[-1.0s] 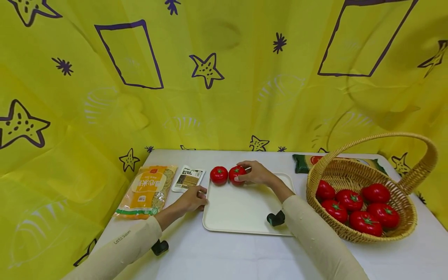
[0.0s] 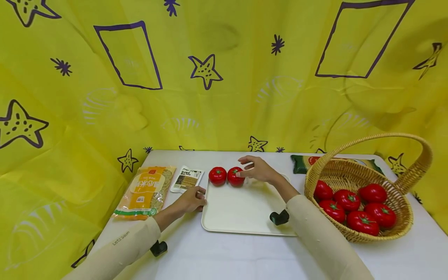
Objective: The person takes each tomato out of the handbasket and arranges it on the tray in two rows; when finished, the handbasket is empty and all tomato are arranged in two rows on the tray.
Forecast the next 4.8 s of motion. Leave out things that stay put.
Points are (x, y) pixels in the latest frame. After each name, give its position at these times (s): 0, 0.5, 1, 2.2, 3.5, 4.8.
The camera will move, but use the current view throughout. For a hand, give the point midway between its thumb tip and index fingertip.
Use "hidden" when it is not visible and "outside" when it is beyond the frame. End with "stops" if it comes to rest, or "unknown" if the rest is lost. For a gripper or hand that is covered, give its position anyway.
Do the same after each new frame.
right hand: (241, 168) (242, 169) (247, 180) (308, 206) (329, 175) (323, 186)

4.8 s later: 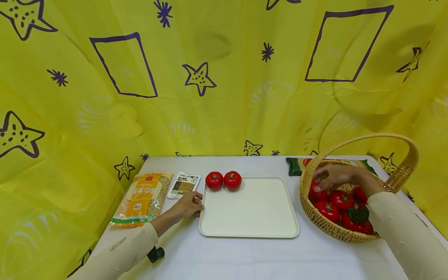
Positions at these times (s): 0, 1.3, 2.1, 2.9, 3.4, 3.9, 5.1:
red tomato: (318, 191) (322, 183) (329, 184) (330, 191) (331, 192) (326, 197) (312, 209)
right hand: (317, 186) (324, 179) (333, 179) (335, 185) (336, 186) (330, 191) (309, 205)

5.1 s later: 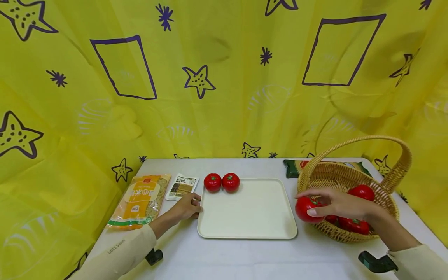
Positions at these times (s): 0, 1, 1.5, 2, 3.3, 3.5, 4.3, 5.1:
red tomato: (310, 209) (290, 211) (278, 202) (269, 192) (256, 184) stops
right hand: (307, 205) (288, 209) (274, 200) (266, 191) (254, 183) stops

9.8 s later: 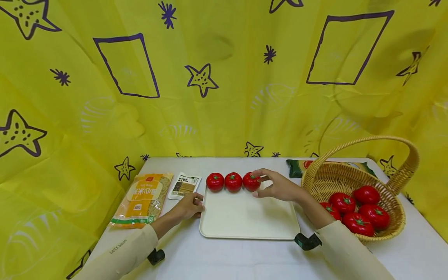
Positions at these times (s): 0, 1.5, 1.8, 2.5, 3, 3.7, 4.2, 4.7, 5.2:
red tomato: (342, 204) (342, 204) (342, 204) (342, 204) (342, 204) (342, 202) (342, 202) (342, 201) (338, 194)
right hand: (256, 185) (319, 208) (331, 192) (338, 186) (340, 194) (340, 200) (340, 199) (339, 199) (337, 191)

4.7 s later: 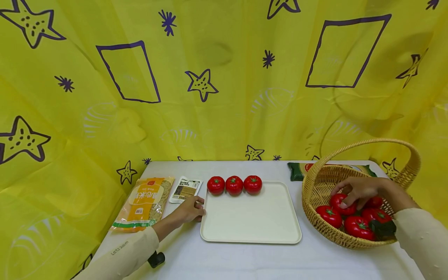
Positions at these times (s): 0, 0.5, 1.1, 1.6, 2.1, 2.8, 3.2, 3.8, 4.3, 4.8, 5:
red tomato: (343, 205) (339, 197) (337, 195) (337, 195) (339, 202) (339, 218) (340, 221) (321, 223) (303, 217) (286, 205) (281, 200)
right hand: (341, 202) (338, 194) (336, 190) (336, 190) (337, 196) (335, 210) (337, 212) (319, 218) (301, 220) (283, 207) (278, 200)

